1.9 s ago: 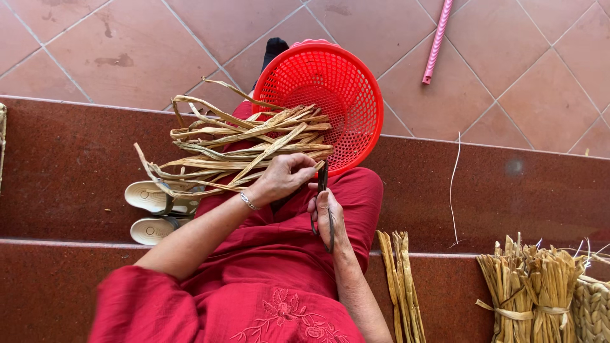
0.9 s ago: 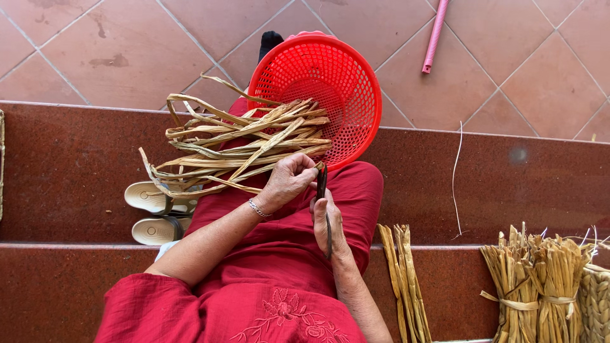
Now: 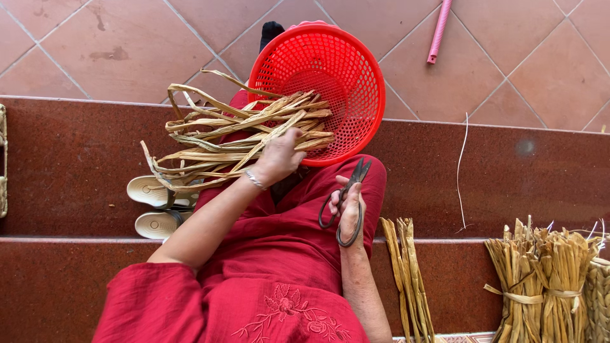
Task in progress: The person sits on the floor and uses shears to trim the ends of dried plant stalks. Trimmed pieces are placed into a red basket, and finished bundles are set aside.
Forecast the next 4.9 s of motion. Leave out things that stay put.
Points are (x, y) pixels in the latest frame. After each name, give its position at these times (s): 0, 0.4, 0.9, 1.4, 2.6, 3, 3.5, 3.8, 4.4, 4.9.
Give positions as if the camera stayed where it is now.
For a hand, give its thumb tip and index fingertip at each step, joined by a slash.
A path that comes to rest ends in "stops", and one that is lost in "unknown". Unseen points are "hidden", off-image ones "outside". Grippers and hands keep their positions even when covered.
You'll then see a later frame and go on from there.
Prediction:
black metal shears: (347, 198) (339, 200) (327, 197) (326, 196) (324, 197) (319, 200) (332, 197) (331, 194) (341, 182) (328, 190)
loose bunch of dried stalks: (229, 175) (229, 175) (234, 188) (234, 187) (234, 187) (233, 187) (221, 159) (228, 157) (239, 177) (232, 188)
left hand: (302, 150)/(296, 139) (293, 154)/(291, 152) (308, 162)/(310, 171) (315, 172)/(316, 170) (317, 176)/(313, 182) (315, 182)/(313, 188) (287, 111)/(281, 112) (284, 121)/(282, 113) (297, 172)/(296, 166) (316, 165)/(313, 161)
right hand: (363, 186)/(338, 179) (347, 188)/(326, 186) (326, 188)/(315, 180) (322, 192)/(316, 181) (326, 200)/(314, 187) (336, 191)/(310, 197) (336, 180)/(315, 185) (330, 180)/(315, 182) (349, 173)/(329, 166) (322, 185)/(323, 174)

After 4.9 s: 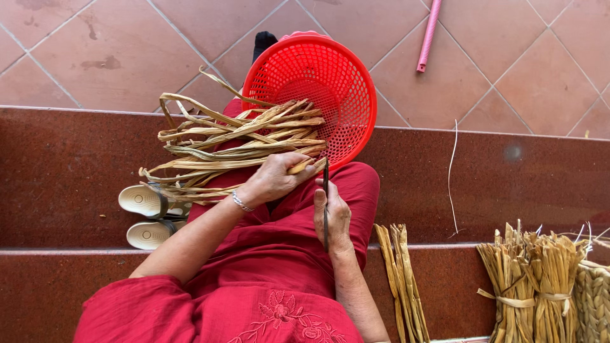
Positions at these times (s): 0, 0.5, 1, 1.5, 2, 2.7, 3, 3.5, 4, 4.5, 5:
black metal shears: (326, 194) (322, 197) (321, 196) (329, 199) (330, 199) (341, 177) (340, 180) (336, 185) (336, 181) (336, 169) (333, 180)
loose bunch of dried stalks: (231, 192) (230, 194) (229, 195) (217, 164) (222, 152) (231, 188) (241, 195) (216, 156) (230, 156) (235, 186) (241, 184)
left hand: (313, 170)/(311, 166) (315, 170)/(309, 172) (315, 175)/(312, 179) (275, 106)/(272, 115) (271, 115)/(271, 114) (296, 179)/(295, 171) (313, 181)/(320, 165) (267, 121)/(266, 121) (278, 135)/(270, 135) (288, 183)/(284, 166) (304, 159)/(304, 156)
right hand: (320, 189)/(320, 179) (320, 196)/(313, 183) (320, 197)/(310, 190) (341, 187)/(315, 189) (341, 186)/(317, 188) (320, 171)/(332, 157) (322, 175)/(330, 159) (324, 178)/(326, 165) (327, 171)/(326, 162) (315, 166)/(325, 155) (311, 175)/(321, 160)

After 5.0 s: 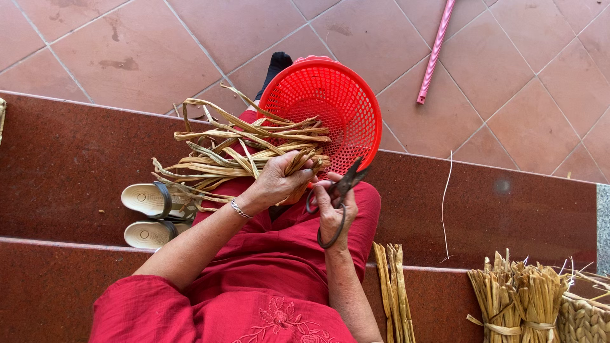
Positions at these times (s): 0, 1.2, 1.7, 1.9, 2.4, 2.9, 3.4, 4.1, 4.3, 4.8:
black metal shears: (338, 195) (349, 190) (345, 187) (327, 193) (318, 200) (317, 198) (346, 205) (342, 205) (354, 195) (353, 194)
loose bunch of dried stalks: (250, 191) (252, 189) (250, 189) (250, 186) (248, 185) (248, 185) (236, 159) (243, 171) (243, 179) (252, 190)
left hand: (313, 172)/(313, 170) (310, 184)/(306, 182) (313, 183)/(317, 179) (308, 170)/(311, 173) (308, 174)/(307, 178) (307, 177)/(308, 181) (275, 122)/(276, 123) (293, 159)/(290, 157) (292, 179)/(283, 173) (322, 193)/(328, 175)
right hand: (318, 188)/(329, 175) (325, 187)/(337, 170) (327, 183)/(335, 170) (322, 190)/(316, 175) (311, 197)/(311, 182) (314, 198)/(309, 187) (372, 193)/(336, 185) (343, 189)/(338, 185) (350, 180)/(352, 176) (329, 190)/(339, 177)

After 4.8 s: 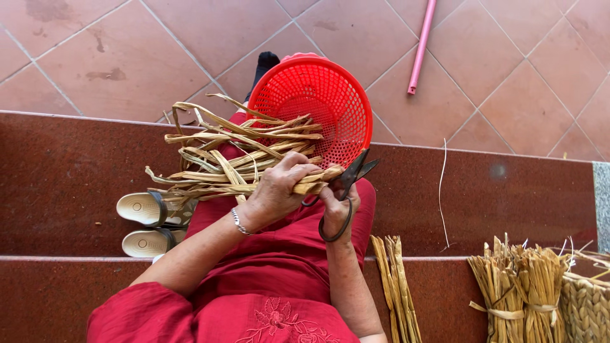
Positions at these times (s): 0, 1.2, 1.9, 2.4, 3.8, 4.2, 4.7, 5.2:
black metal shears: (345, 187) (350, 190) (348, 185) (316, 195) (354, 199) (355, 200) (361, 195) (355, 188)
loose bunch of dried stalks: (242, 190) (239, 186) (241, 186) (239, 182) (237, 172) (237, 170) (235, 186) (243, 192)
left hand: (313, 188)/(318, 169) (308, 172)/(303, 172) (313, 184)/(318, 184) (308, 166)/(307, 168) (289, 130)/(291, 132) (299, 159)/(299, 158) (300, 180)/(297, 172) (323, 187)/(325, 171)
right hand: (321, 184)/(330, 170) (323, 183)/(337, 168) (324, 181)/(336, 166) (310, 193)/(310, 179) (376, 188)/(342, 183) (376, 190)/(343, 186) (354, 177)/(355, 172) (334, 183)/(344, 167)

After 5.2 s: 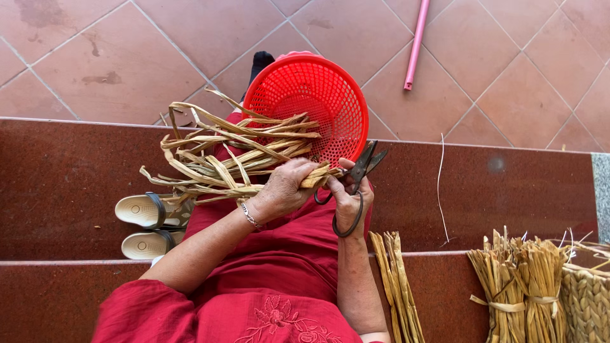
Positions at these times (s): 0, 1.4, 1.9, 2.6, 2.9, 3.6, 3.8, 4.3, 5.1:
black metal shears: (353, 183) (315, 192) (313, 192) (350, 194) (352, 196) (359, 191) (361, 189) (350, 189) (345, 191)
loose bunch of dried stalks: (240, 189) (232, 184) (232, 182) (227, 175) (228, 175) (228, 184) (224, 189) (236, 192) (237, 191)
left hand: (320, 182)/(322, 166) (306, 164)/(302, 167) (305, 166)/(300, 168) (289, 141)/(288, 136) (298, 162)/(297, 160) (298, 180)/(292, 179) (291, 189)/(287, 187) (317, 190)/(317, 174) (314, 183)/(316, 177)
right hand: (331, 178)/(341, 162) (309, 186)/(310, 175) (309, 191)/(307, 181) (373, 180)/(341, 174) (361, 176)/(341, 178) (347, 177)/(354, 169) (345, 177)/(354, 165) (327, 187)/(338, 170) (321, 186)/(332, 172)

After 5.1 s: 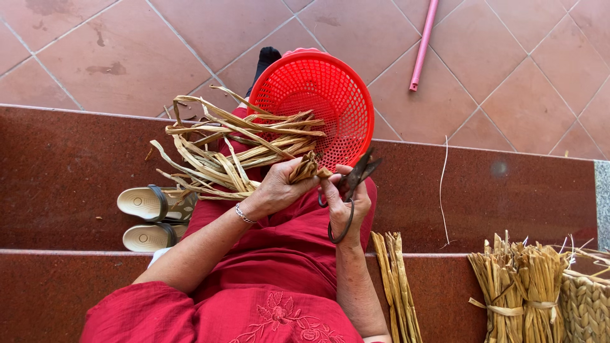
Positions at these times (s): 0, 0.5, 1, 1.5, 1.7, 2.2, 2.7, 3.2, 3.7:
black metal shears: (350, 189) (322, 195) (317, 196) (319, 195) (328, 196) (338, 188) (345, 188) stops
loose bunch of dried stalks: (242, 185) (236, 180) (236, 179) (237, 181) (237, 181) (242, 184) (248, 183) (253, 180) (269, 182)
left hand: (319, 180)/(321, 173) (312, 165)/(308, 169) (310, 167)/(310, 169) (311, 173)/(312, 175) (307, 167)/(308, 171) (316, 188)/(312, 144) (318, 202)/(332, 156) (298, 179)/(297, 168) (303, 190)/(303, 181)
right hand: (326, 183)/(337, 169) (317, 193)/(312, 176) (315, 195)/(307, 186) (317, 194)/(309, 188) (342, 185)/(315, 184) (315, 190)/(330, 165) (319, 183)/(334, 166) (331, 180)/(336, 170) (334, 176)/(343, 165)

